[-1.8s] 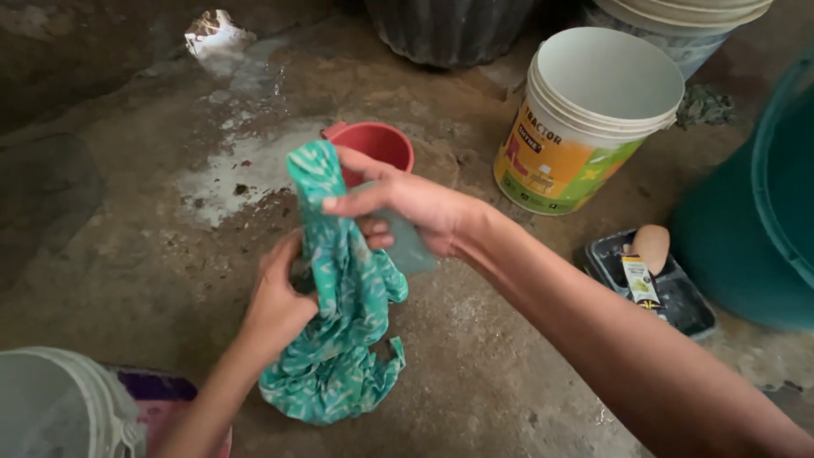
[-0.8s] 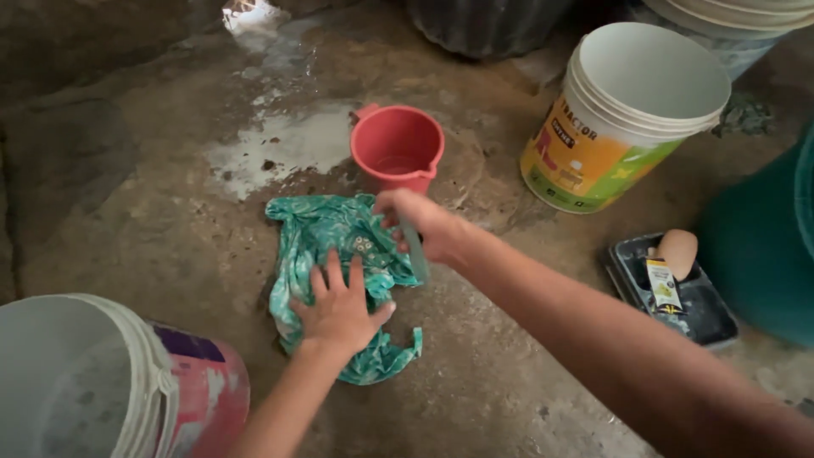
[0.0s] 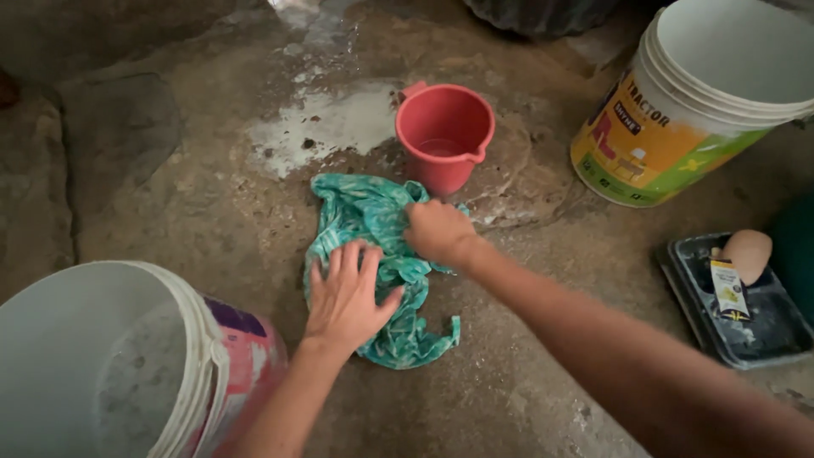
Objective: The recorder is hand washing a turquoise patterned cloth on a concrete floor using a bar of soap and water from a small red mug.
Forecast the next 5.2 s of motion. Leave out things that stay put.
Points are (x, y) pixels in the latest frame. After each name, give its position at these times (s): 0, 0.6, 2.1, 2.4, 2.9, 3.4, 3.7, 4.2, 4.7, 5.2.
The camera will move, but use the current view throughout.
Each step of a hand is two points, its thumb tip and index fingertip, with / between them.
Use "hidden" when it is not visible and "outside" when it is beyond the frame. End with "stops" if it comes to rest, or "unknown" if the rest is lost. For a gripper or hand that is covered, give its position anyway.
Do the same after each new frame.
turquoise patterned cloth: (379, 265) (403, 257) (392, 309) (381, 296) (390, 316) (393, 307) (388, 279) (388, 300) (393, 302) (399, 301)
pale blue soap bar: (460, 212) (544, 244) hidden hidden (344, 289) (360, 284) (383, 328) hidden hidden hidden
left hand: (396, 291)/(375, 251) (320, 219)/(338, 166) (356, 249)/(340, 222) (355, 250)/(341, 222) (291, 229)/(287, 214) (336, 224)/(335, 209) (338, 222)/(340, 212) (410, 268)/(402, 243) (415, 263)/(392, 223) (403, 254)/(392, 215)
right hand: (410, 233)/(412, 218) (469, 241)/(462, 248) (386, 297)/(374, 271) (383, 312)/(382, 288) (354, 304)/(327, 279) (376, 301)/(344, 266) (403, 319)/(366, 309) (419, 262)/(414, 233) (428, 251)/(415, 229) (414, 239)/(404, 213)

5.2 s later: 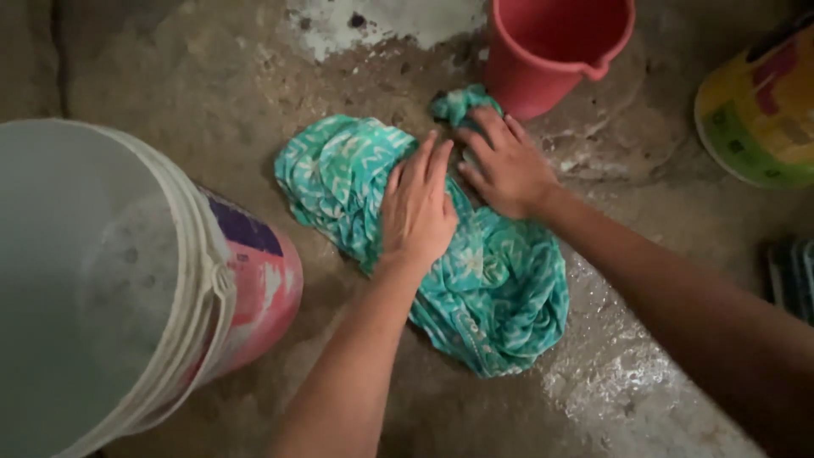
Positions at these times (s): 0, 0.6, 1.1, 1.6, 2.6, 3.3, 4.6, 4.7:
pale blue soap bar: hidden (516, 102) (443, 161) (442, 106) (507, 146) (492, 154) (442, 160) (439, 160)
left hand: (445, 193)/(445, 140) (446, 175)/(430, 109) (437, 140)/(426, 106) (423, 122)/(473, 120) (452, 120)/(451, 131) (402, 125)/(472, 136) (391, 174)/(356, 125) (387, 179)/(356, 145)
right hand: (462, 177)/(458, 141) (487, 108)/(484, 87) (455, 175)/(435, 137) (435, 100)/(440, 94) (475, 90)/(497, 70) (441, 161)/(450, 151) (441, 211)/(432, 182) (445, 187)/(430, 153)

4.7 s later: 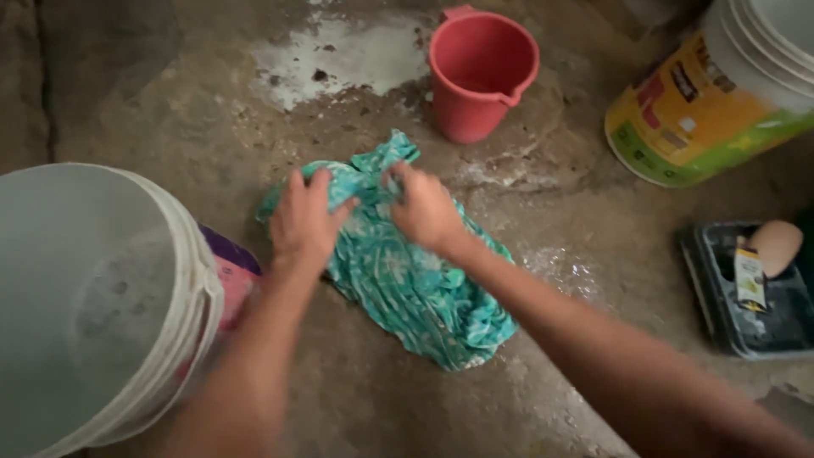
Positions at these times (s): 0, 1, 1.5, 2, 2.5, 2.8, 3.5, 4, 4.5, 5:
turquoise patterned cloth: (388, 261) (383, 186) (383, 196) (379, 209) (379, 216) (389, 215) (383, 187) (386, 203) (398, 260) (406, 243)
pale blue soap bar: (394, 186) (396, 205) (386, 210) (376, 214) (366, 219) (387, 198) (456, 129) (422, 142) (397, 152) hidden
left hand: (352, 206)/(323, 181) (394, 221)/(378, 183) (366, 249)/(379, 218) (347, 232)/(330, 181) (325, 187)/(319, 162) (340, 209)/(317, 160) (281, 32)/outside (347, 158)/(332, 135) (341, 196)/(328, 174) (382, 215)/(359, 189)
right hand: (402, 207)/(387, 181) (393, 216)/(385, 179) (402, 253)/(397, 224) (361, 225)/(347, 202) (363, 223)/(353, 190) (394, 208)/(379, 186) (416, 90)/(403, 85) (409, 238)/(406, 224) (386, 160)/(394, 145) (374, 237)/(361, 207)

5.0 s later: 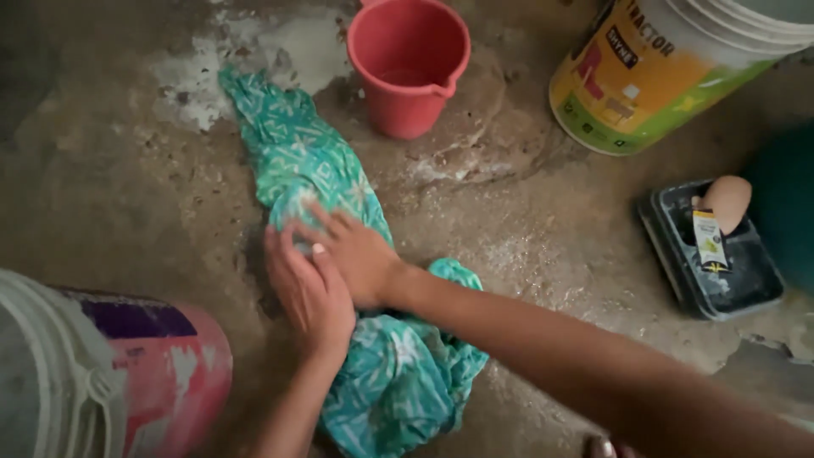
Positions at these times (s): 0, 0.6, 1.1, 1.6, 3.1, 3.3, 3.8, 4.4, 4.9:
turquoise patterned cloth: (356, 267) (365, 274) (378, 267) (386, 285) (374, 276) (373, 270) (368, 262) (371, 272) (364, 270)
pale blue soap bar: hidden hidden (316, 245) (316, 245) (309, 216) (301, 210) (309, 215) (307, 203) (303, 198)
small red plastic mug: (407, 64) (407, 64) (421, 69) (375, 169) (389, 80) stops
left hand: (319, 246)/(288, 222) (379, 258)/(338, 210) (390, 246)/(365, 210) (385, 252)/(355, 212) (341, 268)/(298, 225) (338, 266)/(297, 223) (334, 270)/(302, 227) (340, 267)/(301, 223) (318, 245)/(287, 204)
right hand: (322, 264)/(302, 234) (344, 264)/(320, 221) (419, 134)/(403, 68) (404, 238)/(399, 231) (321, 250)/(321, 205) (309, 231)/(312, 185) (318, 237)/(295, 209) (308, 220)/(294, 189) (303, 207)/(295, 179)

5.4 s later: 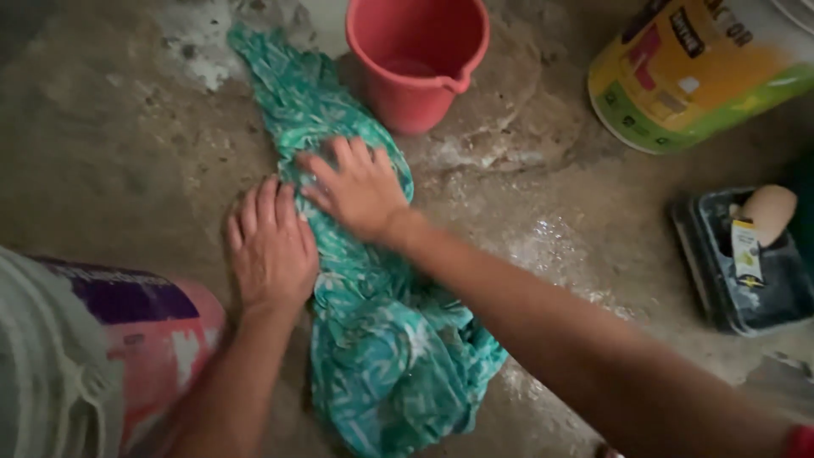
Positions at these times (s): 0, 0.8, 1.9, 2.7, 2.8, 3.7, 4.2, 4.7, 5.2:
turquoise patterned cloth: (369, 261) (377, 266) (379, 292) (378, 288) (378, 286) (369, 287) (365, 273) (379, 301) (362, 293)
pale blue soap bar: hidden hidden hidden hidden hidden (420, 151) (487, 130) (428, 166) (419, 85)
left hand: (301, 217)/(287, 184) (296, 230)/(289, 178) (335, 231)/(297, 187) (327, 238)/(301, 191) (326, 231)/(305, 188) (221, 129)/(321, 132) (156, 104)/(160, 126) (326, 186)/(352, 210) (195, 139)/(190, 154)
right hand: (305, 199)/(298, 159) (335, 237)/(320, 201) (341, 137)/(349, 105) (323, 182)/(332, 150) (364, 169)/(355, 132) (385, 148)/(354, 119) (475, 101)/(477, 64) (394, 191)/(374, 156) (410, 115)/(387, 80)

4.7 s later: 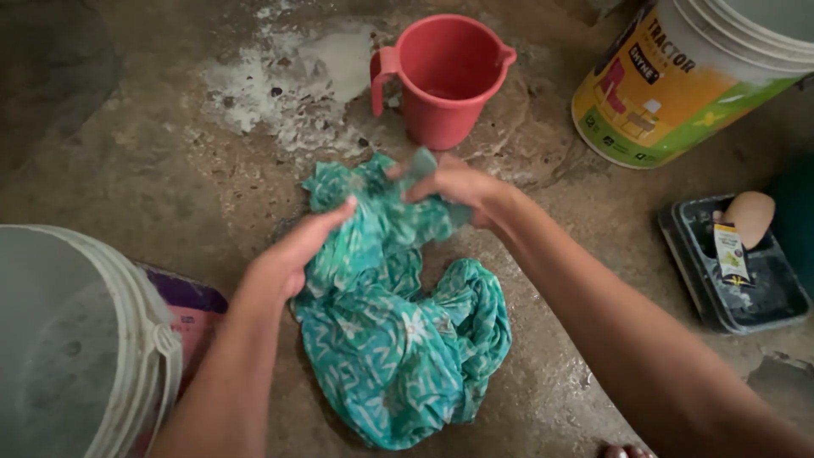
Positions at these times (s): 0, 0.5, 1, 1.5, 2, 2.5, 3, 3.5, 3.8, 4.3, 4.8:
turquoise patterned cloth: (394, 299) (379, 291) (386, 287) (387, 288) (393, 289) (384, 281) (392, 289) (397, 290) (397, 305) (399, 296) (401, 290)
pale blue soap bar: (432, 181) (423, 115) hidden hidden hidden hidden hidden hidden (395, 133) (349, 220) (340, 212)
left hand: (348, 200)/(370, 222) (243, 166)/(239, 179) (324, 257)/(315, 229) (335, 256)/(317, 208) (338, 254)/(318, 202) (324, 239)/(297, 196) (327, 229)/(295, 199) (347, 218)/(344, 181) (380, 237)/(379, 244) (348, 234)/(333, 208) (338, 227)/(310, 194)
right hand: (405, 202)/(388, 175) (416, 139)/(397, 113) (343, 241)/(330, 196) (361, 214)/(332, 183) (388, 216)/(366, 190) (307, 217)/(294, 176) (328, 242)/(306, 212) (405, 227)/(391, 206) (380, 131)/(382, 123) (347, 231)/(345, 192) (344, 223)/(340, 191)

